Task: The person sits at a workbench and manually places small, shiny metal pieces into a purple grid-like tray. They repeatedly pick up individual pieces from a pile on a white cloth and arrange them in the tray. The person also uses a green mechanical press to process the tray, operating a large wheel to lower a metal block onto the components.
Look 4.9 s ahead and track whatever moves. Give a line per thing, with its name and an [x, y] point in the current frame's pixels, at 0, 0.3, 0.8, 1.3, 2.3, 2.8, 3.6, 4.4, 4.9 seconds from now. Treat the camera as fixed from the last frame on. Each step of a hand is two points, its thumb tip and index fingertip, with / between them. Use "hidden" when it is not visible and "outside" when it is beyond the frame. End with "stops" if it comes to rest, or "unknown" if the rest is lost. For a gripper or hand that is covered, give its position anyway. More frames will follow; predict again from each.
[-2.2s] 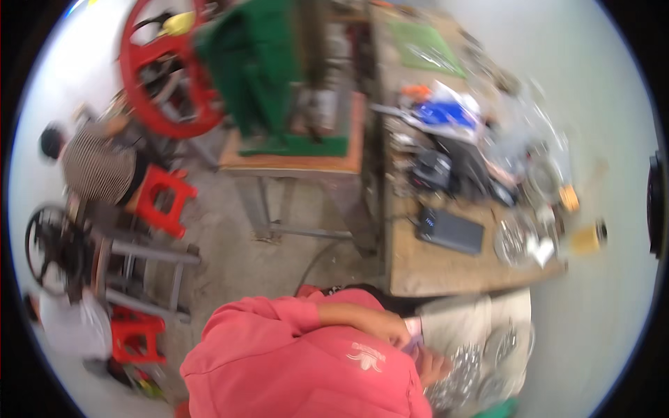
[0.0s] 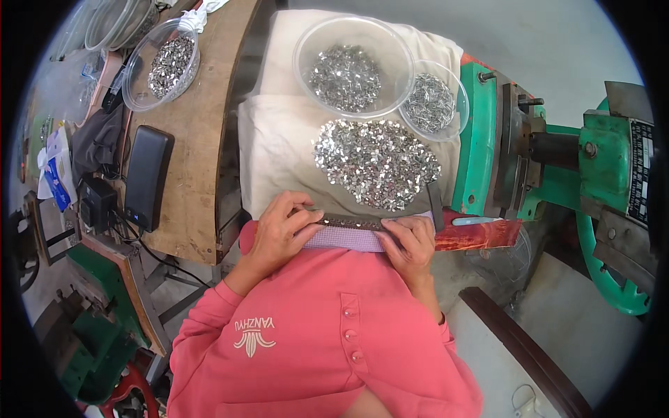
left hand: [317, 228]/[318, 214] [317, 227]/[317, 214] [314, 226]/[316, 211] [314, 226]/[315, 212] [320, 227]/[318, 222] [331, 228]/[325, 208] [344, 222]/[342, 193] [446, 190]/[442, 178] [464, 113]/[458, 112]

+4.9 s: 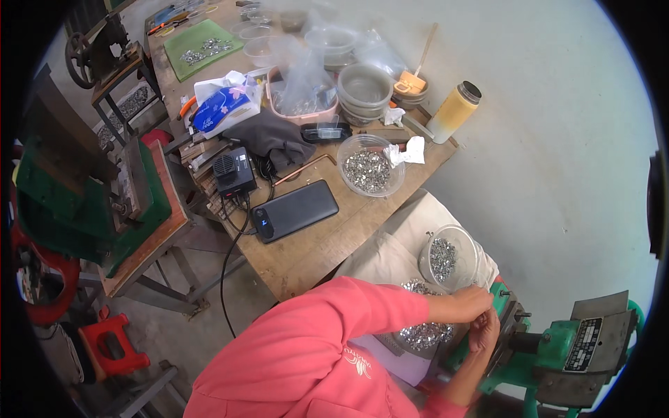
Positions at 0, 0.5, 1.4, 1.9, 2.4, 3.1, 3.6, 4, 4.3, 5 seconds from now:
left hand: [482, 308]/[478, 306] [481, 306]/[478, 304] [482, 303]/[481, 297] [478, 298]/[478, 295] [471, 292]/[475, 285] [363, 332]/[374, 320] [355, 333]/[362, 323] [362, 333]/[364, 327] [364, 338]/[369, 326] [366, 336]/[369, 322]
right hand: [489, 304]/[486, 305] [491, 306]/[487, 304] [484, 304]/[479, 298] [485, 302]/[477, 299] [483, 295]/[477, 296] [401, 322]/[403, 320] [387, 324]/[391, 322] [386, 324]/[389, 323] [389, 326]/[394, 324] [391, 327]/[395, 325]

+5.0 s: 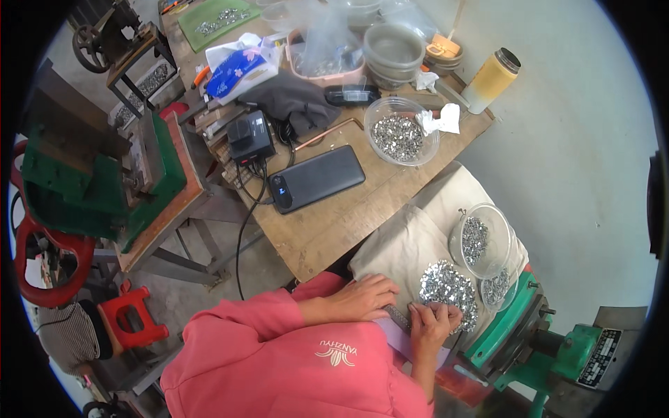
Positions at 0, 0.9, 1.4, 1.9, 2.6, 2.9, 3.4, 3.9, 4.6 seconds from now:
perforated dark metal tray strip: [399, 320] [397, 316] [389, 313] stops
right hand: [412, 310]/[416, 307] [412, 307]/[416, 305] [394, 307]/[397, 307] [391, 309]/[394, 307] [389, 312]/[395, 307] [391, 311]/[396, 306] [391, 314]/[396, 310] stops

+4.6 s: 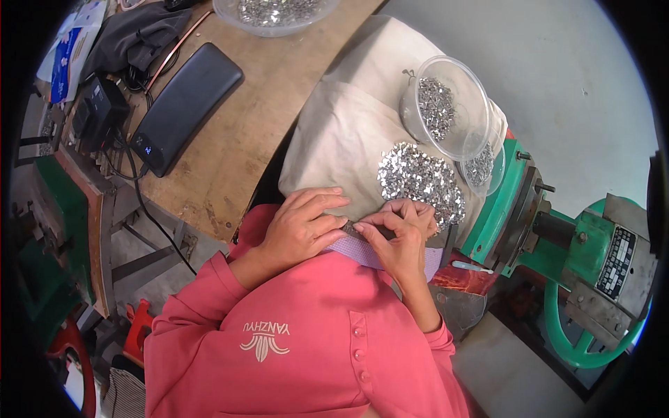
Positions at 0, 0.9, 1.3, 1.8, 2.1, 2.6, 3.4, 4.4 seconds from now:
right hand: [359, 229]/[367, 221] [365, 232]/[373, 225] [372, 236]/[378, 230] [372, 235]/[379, 229] [378, 235]/[383, 230] [378, 236]/[384, 230] [383, 239]/[390, 232] [389, 241]/[395, 234]

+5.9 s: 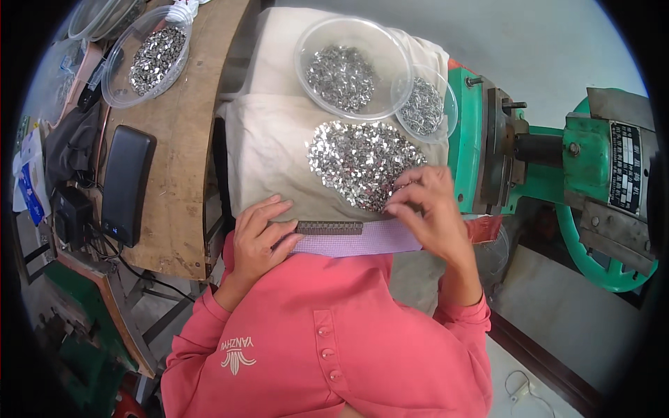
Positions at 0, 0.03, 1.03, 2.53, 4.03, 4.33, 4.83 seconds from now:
right hand: [394, 206]/[397, 200] [390, 215]/[392, 209] [365, 226]/[367, 219] [336, 223]/[336, 215] [359, 227]/[362, 219] [408, 221]/[416, 212] [421, 223]/[433, 211]

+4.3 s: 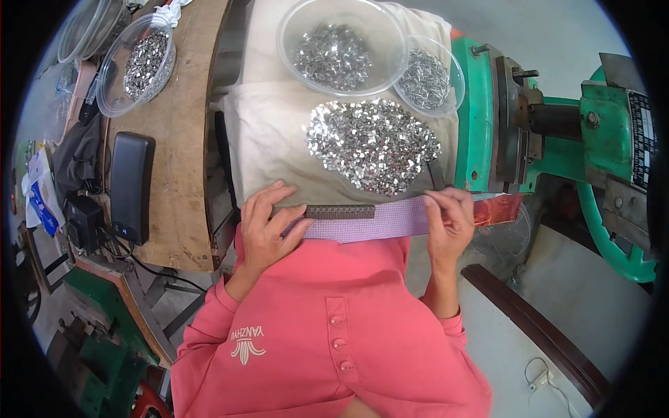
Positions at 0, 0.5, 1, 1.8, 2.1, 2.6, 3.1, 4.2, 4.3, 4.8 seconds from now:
perforated dark metal tray strip: [339, 211] [340, 213] [341, 213] [338, 211] [333, 209] [340, 217] [345, 217] [501, 199] [500, 196] hidden
flat dark metal cover bar: [438, 182] [438, 184] [437, 183] [348, 212] [333, 214] [341, 210] [353, 215] [510, 201] [508, 199] hidden
left hand: [307, 222]/[300, 211] [306, 224]/[298, 213] [308, 224]/[299, 214] [300, 216]/[291, 211] [308, 211]/[298, 212] [310, 218]/[301, 209] [312, 222]/[316, 207] [506, 168]/[507, 163] [503, 170]/[503, 163] [505, 178]/[508, 168]
right hand: [420, 202]/[428, 192] [435, 203]/[447, 190] [436, 200]/[446, 187] [370, 220]/[369, 203] [361, 221]/[357, 203] [370, 222]/[377, 205] [372, 226]/[378, 212] [495, 211]/[506, 211] [497, 207]/[506, 207] [524, 159]/[524, 149]

